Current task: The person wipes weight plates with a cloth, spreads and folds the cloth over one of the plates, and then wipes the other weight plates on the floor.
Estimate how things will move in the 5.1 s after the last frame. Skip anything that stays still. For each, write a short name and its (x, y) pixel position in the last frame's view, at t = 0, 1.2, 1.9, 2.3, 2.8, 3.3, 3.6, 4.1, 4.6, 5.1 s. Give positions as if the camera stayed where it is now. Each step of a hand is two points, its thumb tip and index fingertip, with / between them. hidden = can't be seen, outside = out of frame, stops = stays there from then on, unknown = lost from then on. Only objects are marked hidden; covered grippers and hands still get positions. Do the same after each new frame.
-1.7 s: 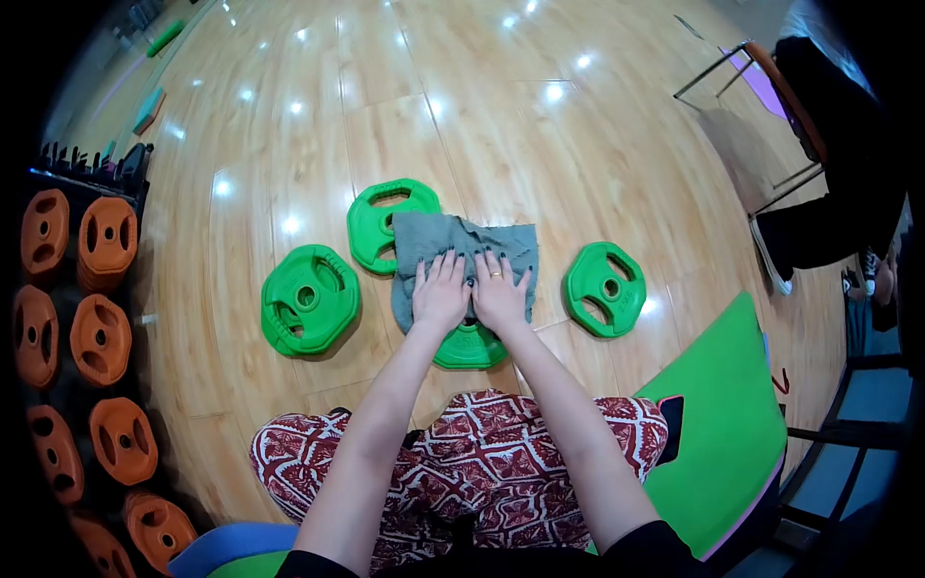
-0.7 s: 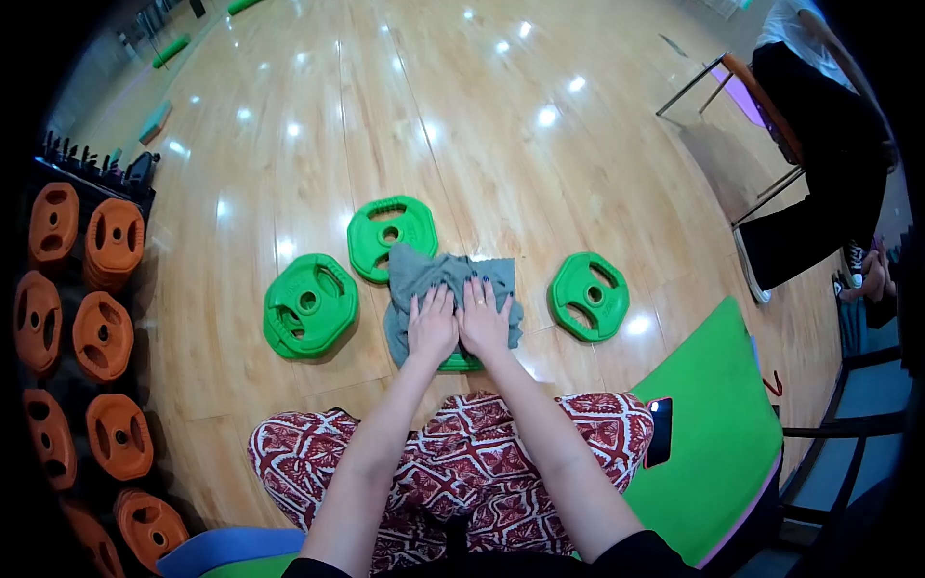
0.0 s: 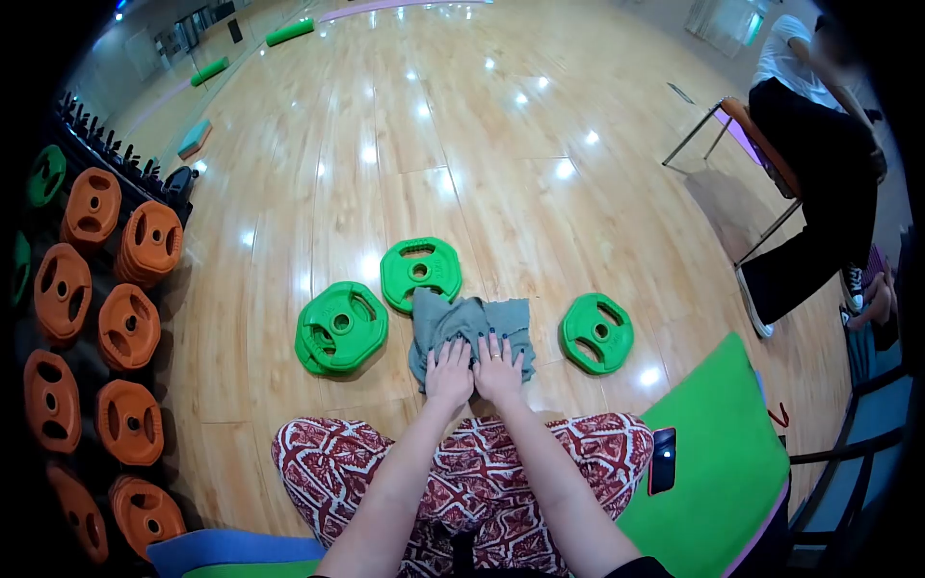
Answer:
gray cloth: (470, 328) (469, 326) (467, 335) (466, 324) (470, 342) (471, 345) (472, 340) (468, 354) (468, 370) (467, 358)
left hand: (471, 370)/(467, 344) (473, 357)/(463, 333) (476, 363)/(461, 337) (478, 329)/(463, 303) (472, 379)/(460, 356) (477, 366)/(460, 340) (480, 327)/(460, 302) (479, 370)/(463, 341) (476, 395)/(462, 367) (475, 355)/(459, 326)

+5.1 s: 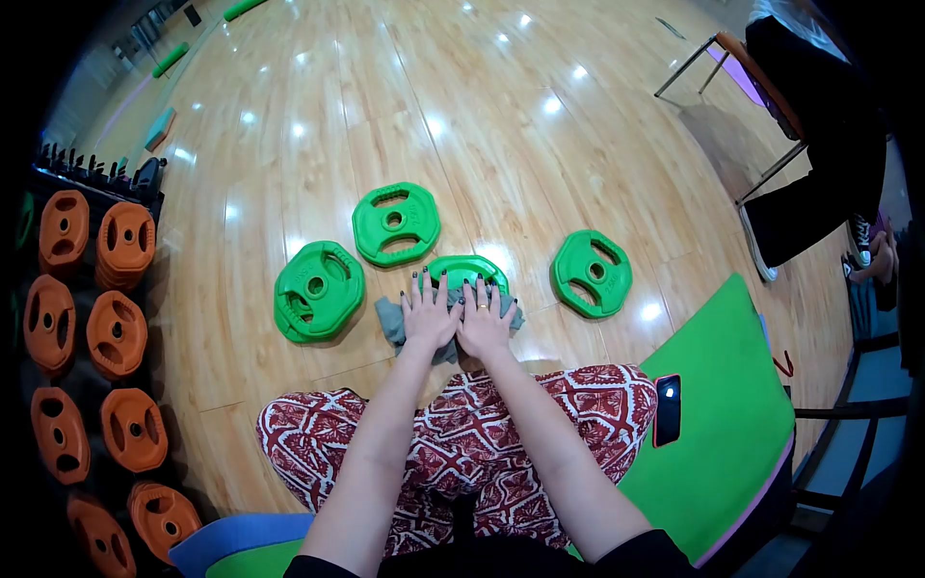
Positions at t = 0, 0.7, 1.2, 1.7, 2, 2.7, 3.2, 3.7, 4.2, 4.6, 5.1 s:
gray cloth: (451, 309) (439, 320) (472, 262) (479, 291) (460, 316) (476, 258) (430, 261) (449, 259) (431, 320) (473, 291) (473, 300)
green weight plate: (465, 280) (465, 280) (465, 280) (465, 280) (465, 280) (422, 299) (412, 303) (418, 303) (433, 291) (437, 298) (468, 301)
left hand: (460, 306)/(440, 275) (430, 329)/(406, 309) (412, 304)/(414, 311) (420, 324)/(417, 345) (419, 322)/(421, 340) (428, 331)/(425, 347) (433, 328)/(435, 353) (433, 326)/(434, 349) (434, 327)/(433, 350) (433, 324)/(434, 351) (433, 324)/(427, 349)
right hand: (459, 313)/(470, 286) (428, 355)/(440, 308) (481, 289)/(493, 252) (486, 301)/(492, 277) (467, 343)/(463, 320) (482, 264)/(485, 243) (436, 273)/(440, 252) (462, 288)/(460, 269) (459, 335)/(447, 315) (481, 322)/(476, 304) (476, 328)/(470, 313)

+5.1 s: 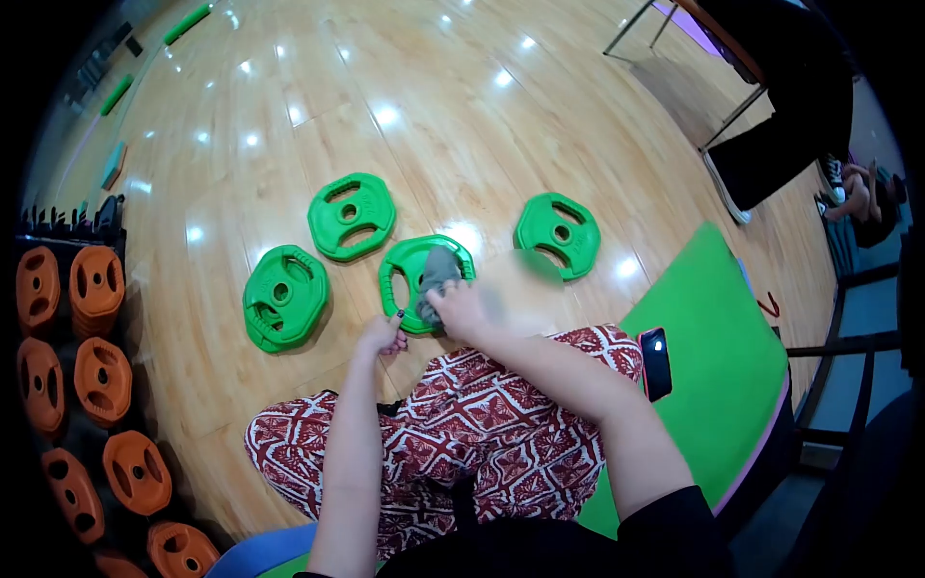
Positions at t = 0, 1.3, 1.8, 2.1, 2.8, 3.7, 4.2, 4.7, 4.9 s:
gray cloth: (438, 280) (504, 217) (405, 306) (444, 221) (477, 216) (436, 238) (433, 222) (458, 230) (424, 228)
green weight plate: (423, 282) (458, 280) (440, 274) (406, 278) (403, 282) (408, 286) (402, 293) (391, 292) (383, 291)
left hand: (403, 311)/(401, 337) (477, 323)/(450, 305) (382, 302)/(389, 286) (369, 295)/(386, 299) (356, 294)/(373, 297) (365, 289)/(378, 300) (364, 291)/(377, 299) (343, 295)/(356, 297) (341, 292)/(356, 294)
right hand: (445, 309)/(437, 294) (510, 220)/(539, 172) (403, 349)/(409, 319) (461, 226)/(481, 215) (469, 201)/(484, 198) (441, 235)/(452, 228) (423, 242)/(431, 230) (473, 196)/(462, 204) (426, 233)/(428, 230)

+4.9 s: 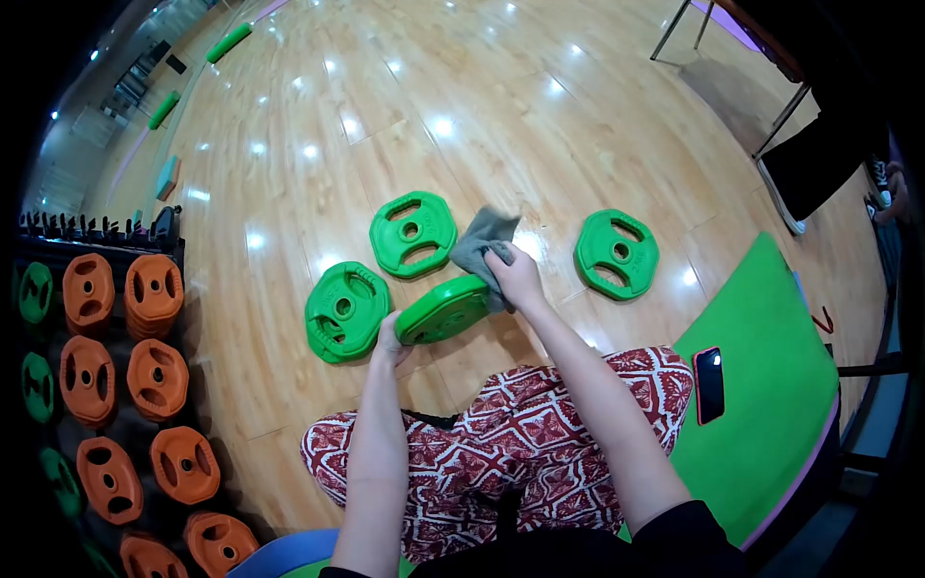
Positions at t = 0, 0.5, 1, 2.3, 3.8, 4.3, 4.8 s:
gray cloth: (484, 249) (489, 218) (511, 230) (535, 262) (400, 317) (379, 300) (453, 285)
green weight plate: (444, 309) (456, 301) (458, 302) (438, 265) (432, 254) stops
green weight plate: (617, 254) (617, 254) (617, 254) (617, 254) (614, 255) (583, 273) (502, 331)
left hand: (403, 308)/(417, 311) (420, 302)/(436, 305) (421, 304)/(439, 306) (411, 261)/(390, 252) (389, 326)/(372, 324) (369, 309)/(354, 307) (439, 304)/(433, 295)
right hand: (486, 255)/(488, 250) (474, 254)/(490, 234) (463, 257)/(481, 243) (529, 234)/(541, 236) (591, 282)/(605, 272) (546, 297)/(565, 294) (469, 333)/(469, 298)

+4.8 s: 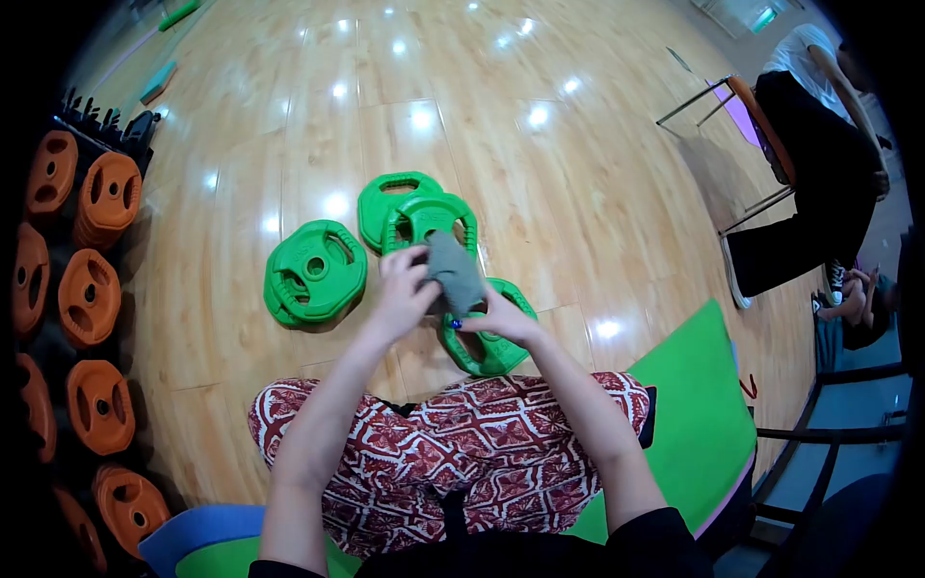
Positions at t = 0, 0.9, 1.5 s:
gray cloth: (454, 273) (541, 298) (533, 268)
left hand: (440, 288)/(432, 277) (444, 374)/(458, 343) (444, 368)/(458, 347)
right hand: (458, 323)/(460, 289) (535, 269)/(541, 267) (520, 261)/(528, 261)

